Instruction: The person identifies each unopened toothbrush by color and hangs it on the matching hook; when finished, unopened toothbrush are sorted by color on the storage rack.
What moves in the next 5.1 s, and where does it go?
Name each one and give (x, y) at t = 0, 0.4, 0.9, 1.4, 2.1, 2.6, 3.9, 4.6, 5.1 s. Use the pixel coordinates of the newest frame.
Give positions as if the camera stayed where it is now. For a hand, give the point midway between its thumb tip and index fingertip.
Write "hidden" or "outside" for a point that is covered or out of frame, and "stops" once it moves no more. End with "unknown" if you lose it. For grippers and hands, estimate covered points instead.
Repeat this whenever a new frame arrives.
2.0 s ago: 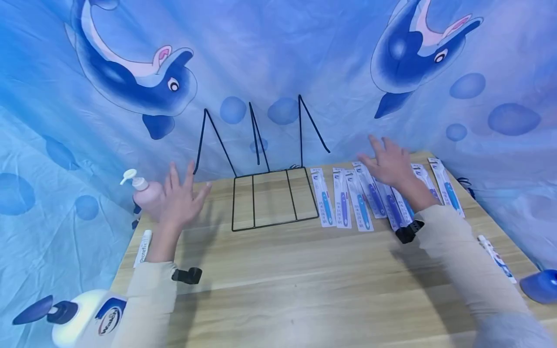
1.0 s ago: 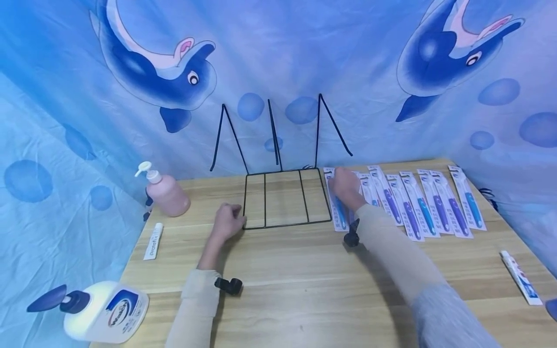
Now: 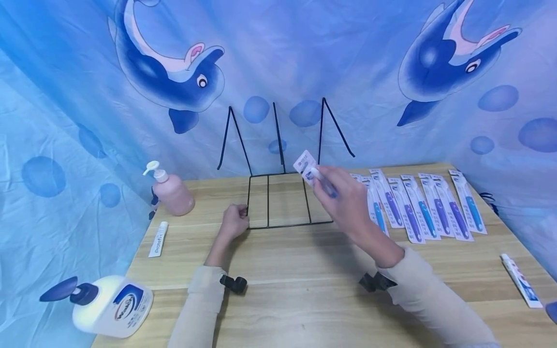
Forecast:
blue packaged toothbrush: (324, 184) (303, 188) (292, 171) (280, 148) (276, 136) stops
purple packaged toothbrush: (362, 206) (362, 206) (362, 206) (362, 206) (362, 206) (362, 206) (362, 187) (374, 185) (360, 192)
right hand: (312, 175) (291, 178) (283, 163) (274, 133) (270, 124) (324, 158) (360, 161) (371, 163) (356, 169)

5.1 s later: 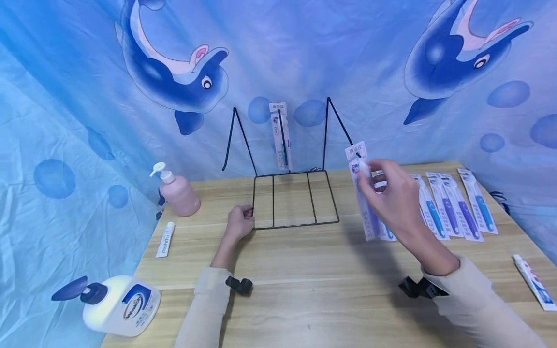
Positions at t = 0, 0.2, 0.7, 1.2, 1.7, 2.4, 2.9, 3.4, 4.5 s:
purple packaged toothbrush: (365, 192) (354, 181) (333, 142) (328, 129) stops
blue packaged toothbrush: (387, 230) (387, 230) (387, 230) (387, 230) (387, 230) (387, 230) (382, 204) (396, 193) (310, 192)
right hand: (361, 169) (352, 161) (334, 129) (329, 117) (342, 138) (375, 191) (377, 182) (387, 167) (302, 177)

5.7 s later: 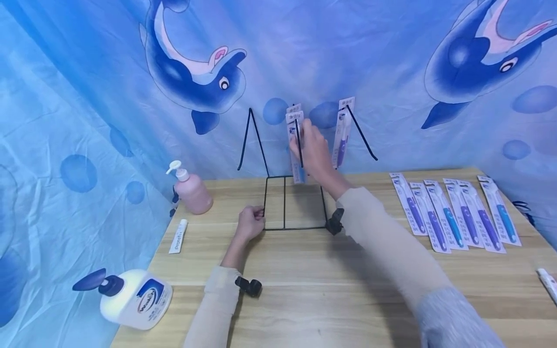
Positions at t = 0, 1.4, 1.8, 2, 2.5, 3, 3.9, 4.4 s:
purple packaged toothbrush: (409, 204) (409, 204) (416, 202) (411, 201) (414, 195) (420, 177) (414, 193) (381, 182)
right hand: (291, 134) (392, 174) (402, 185) (401, 186) (403, 174) (403, 152) (394, 176) (372, 167)

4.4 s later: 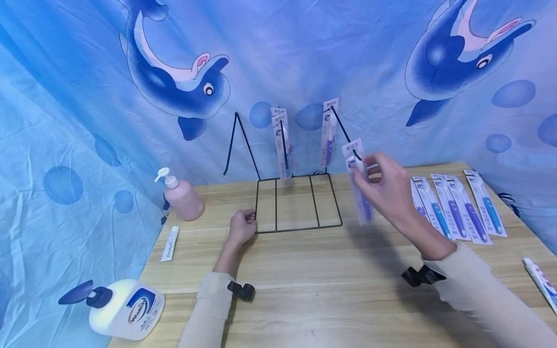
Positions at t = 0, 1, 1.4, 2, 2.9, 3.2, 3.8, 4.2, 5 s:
purple packaged toothbrush: (359, 182) (332, 137) stops
purple packaged toothbrush: (418, 200) (418, 200) (418, 200) (418, 200) (412, 199) (409, 186) (413, 192) (401, 212) (345, 152)
right hand: (356, 166) (331, 123) (339, 136) (407, 182) (405, 180) (401, 161) (389, 159) (369, 178) (338, 138)

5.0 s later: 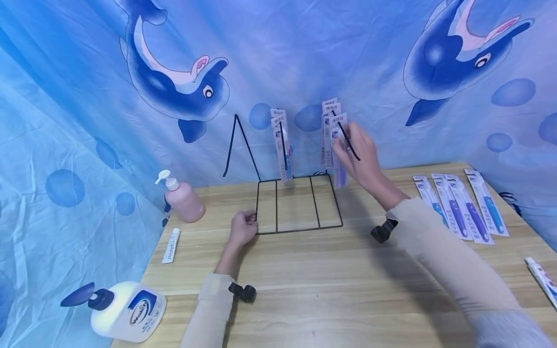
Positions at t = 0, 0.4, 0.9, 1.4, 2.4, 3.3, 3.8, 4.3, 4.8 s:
purple packaged toothbrush: (340, 151) (332, 140) (333, 143) (327, 139) stops
blue packaged toothbrush: (433, 204) (433, 204) (433, 204) (433, 204) (432, 202) (414, 175) (340, 192) (302, 201) (293, 180)
right hand: (337, 139) (331, 126) (339, 137) (416, 166) (428, 182) (407, 144) (332, 170) (290, 185) (286, 169)

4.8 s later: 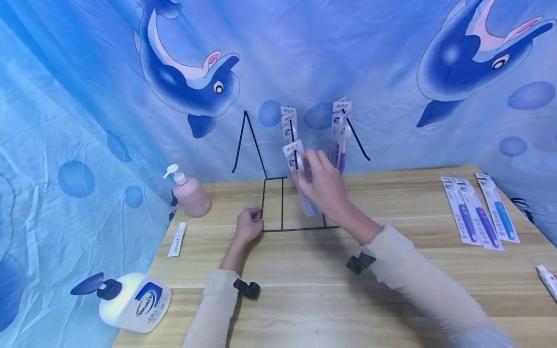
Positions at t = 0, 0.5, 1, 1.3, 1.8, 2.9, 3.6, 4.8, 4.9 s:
blue packaged toothbrush: (302, 179) (295, 153) (294, 146) stops
purple packaged toothbrush: (461, 211) (461, 211) (461, 211) (461, 211) (461, 211) (458, 205) (457, 197) (394, 191) (387, 195)
right hand: (295, 167) (288, 142) (289, 139) (289, 144) (316, 155) (461, 190) (454, 175) (389, 172) (383, 176)

